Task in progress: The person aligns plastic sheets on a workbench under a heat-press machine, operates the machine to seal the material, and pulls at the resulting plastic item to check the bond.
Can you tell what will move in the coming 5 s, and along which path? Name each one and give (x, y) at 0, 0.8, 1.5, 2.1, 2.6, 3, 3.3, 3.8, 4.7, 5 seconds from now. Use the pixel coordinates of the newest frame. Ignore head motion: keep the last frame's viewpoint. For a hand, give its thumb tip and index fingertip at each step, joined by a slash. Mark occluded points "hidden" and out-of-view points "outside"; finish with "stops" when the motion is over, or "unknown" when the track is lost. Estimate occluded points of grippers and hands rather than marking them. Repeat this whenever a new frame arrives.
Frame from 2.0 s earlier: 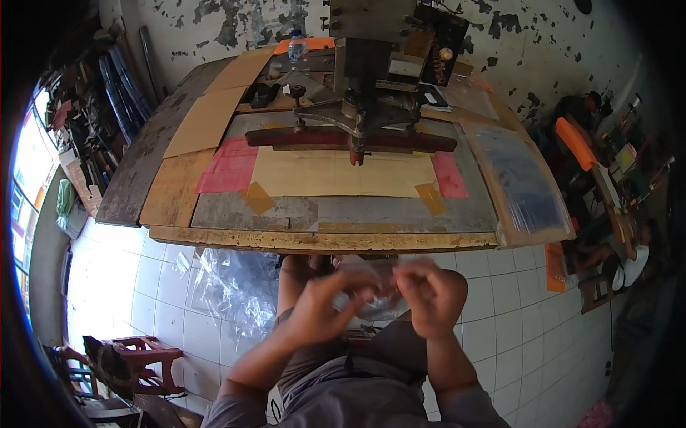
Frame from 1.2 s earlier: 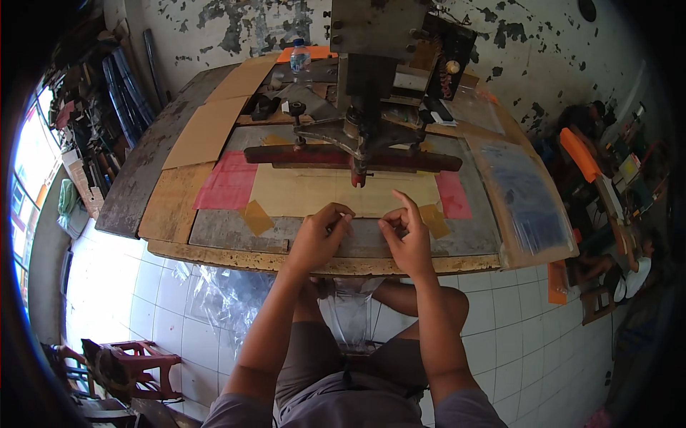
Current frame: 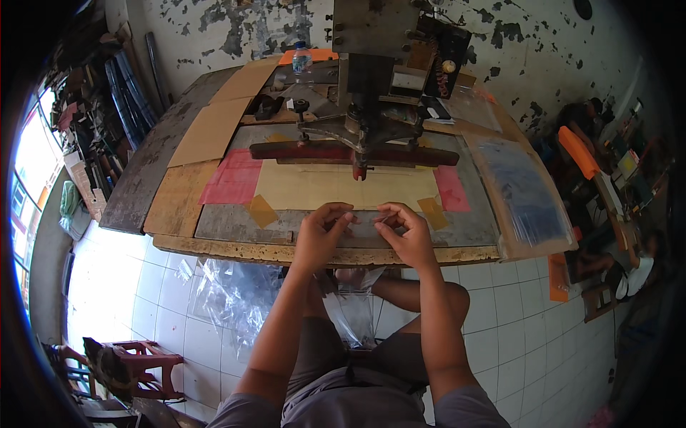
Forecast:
left hand: (349, 218)/(348, 204) (353, 224)/(349, 202) (350, 222)/(347, 209) (352, 221)/(351, 212) (360, 227)/(357, 221) (360, 231)/(358, 229) stops
right hand: (378, 226)/(380, 208) (382, 220)/(380, 206) (378, 223)/(378, 211) (379, 222)/(380, 222) (379, 225)/(379, 223) (376, 228)/(377, 226) (375, 231)/(376, 231) stops

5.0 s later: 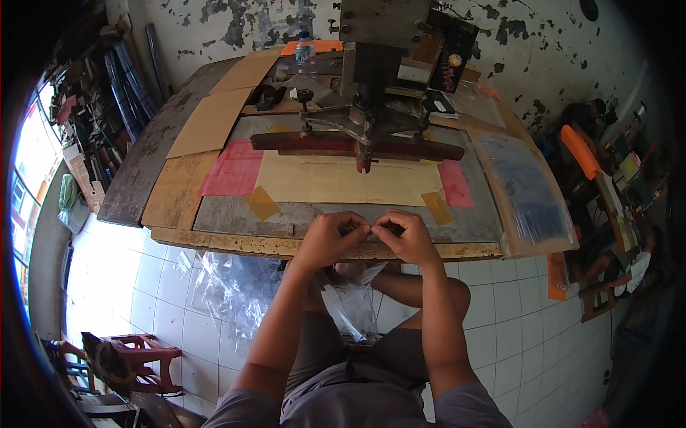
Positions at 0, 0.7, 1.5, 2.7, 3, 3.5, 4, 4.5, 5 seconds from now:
left hand: (366, 229)/(363, 227) (365, 226)/(362, 222) (365, 230)/(364, 226) (363, 227)/(360, 224) (362, 228)/(359, 224) (354, 226)/(351, 224) (348, 218)/(346, 218) (345, 213)/(347, 211) (360, 224)/(357, 216)
right hand: (376, 229)/(378, 229) (375, 230)/(378, 229) (375, 230)/(378, 230) (396, 217)/(395, 218) (378, 226)/(380, 224) (381, 223)/(384, 224) (388, 215)/(391, 216) (389, 212)/(391, 215) (384, 218)/(386, 219)

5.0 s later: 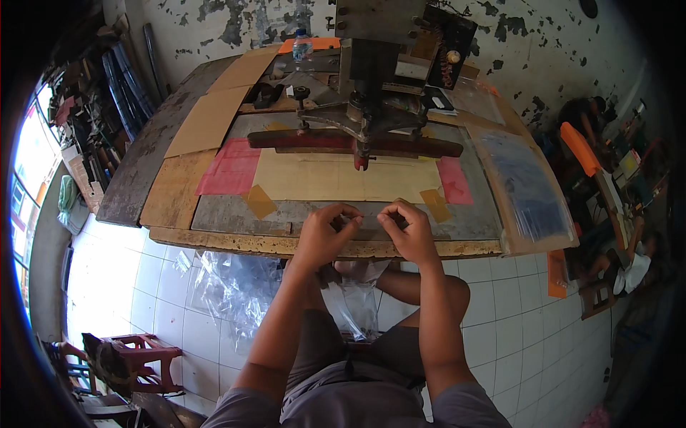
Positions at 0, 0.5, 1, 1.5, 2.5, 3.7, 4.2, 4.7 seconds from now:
left hand: (358, 221)/(354, 214) (350, 218)/(346, 217) (345, 216)/(342, 215) (359, 227)/(356, 223) (347, 218)/(343, 217) (346, 214)/(348, 210) (358, 225)/(358, 220) (357, 227)/(356, 221)

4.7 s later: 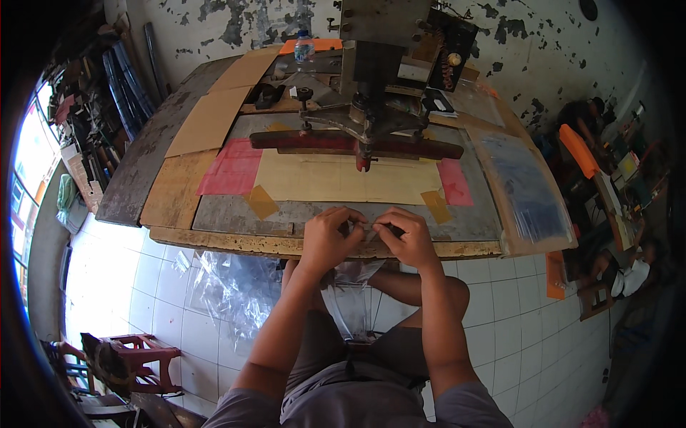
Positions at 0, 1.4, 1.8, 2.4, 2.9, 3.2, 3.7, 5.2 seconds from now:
clear plastic sleeve: (353, 278) (353, 277) (351, 276) (358, 259) (364, 252) (363, 240) stops
left hand: (358, 228)/(357, 222) (343, 213)/(343, 208) (331, 209)/(332, 199) (369, 223)/(361, 190) (364, 219)/(356, 186) (363, 212)/(356, 176) (357, 218)/(351, 187) (356, 212)/(348, 183)
right hand: (378, 229)/(377, 227) (384, 215)/(385, 215) (379, 199)/(380, 200) (376, 176)/(381, 168) (379, 202)/(379, 174) (378, 197)/(379, 171) (378, 204)/(378, 179) (376, 204)/(377, 180)

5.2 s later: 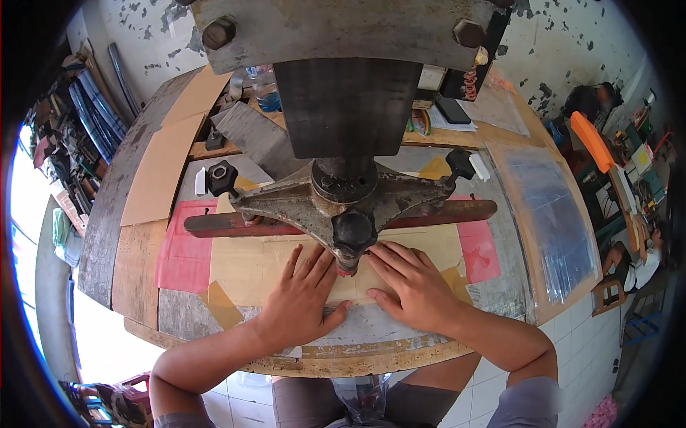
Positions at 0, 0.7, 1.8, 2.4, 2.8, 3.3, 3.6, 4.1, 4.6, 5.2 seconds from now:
clear plastic sleeve: (362, 342) (362, 343) (363, 343) (363, 342) (362, 341) (363, 333) (363, 319) (362, 333) stops
left hand: (347, 306)/(334, 261) (350, 306)/(336, 272) (351, 306)/(334, 272) (352, 304)/(336, 272) (351, 303)/(335, 268) (352, 297)/(338, 260) (341, 309)/(334, 273) (275, 353)/(251, 342) (276, 347)/(249, 338) (276, 343)/(249, 337)
right hand: (373, 294)/(373, 257) (375, 294)/(376, 254) (376, 292)/(377, 254) (376, 290)/(376, 251) (376, 290)/(376, 256) (376, 284)/(377, 255) (388, 284)/(387, 262) (408, 346)/(430, 334) (407, 340)/(428, 330) unknown

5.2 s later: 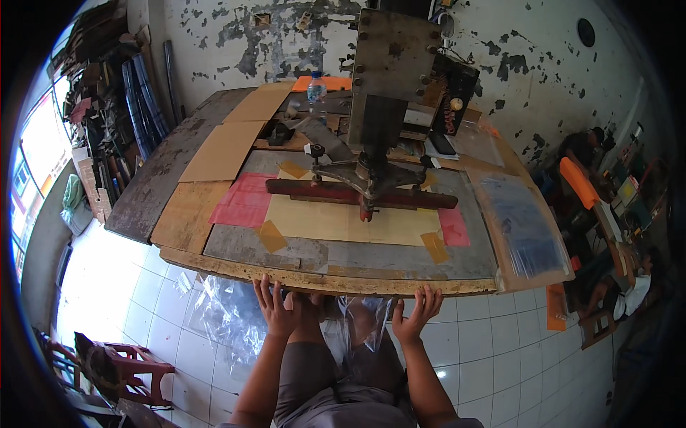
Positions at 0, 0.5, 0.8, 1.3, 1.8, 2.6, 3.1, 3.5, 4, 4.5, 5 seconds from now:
clear plastic sleeve: (364, 299) (364, 299) (364, 299) (364, 299) (364, 299) (364, 299) (364, 299) (364, 299) (360, 307) (361, 328) (369, 340)

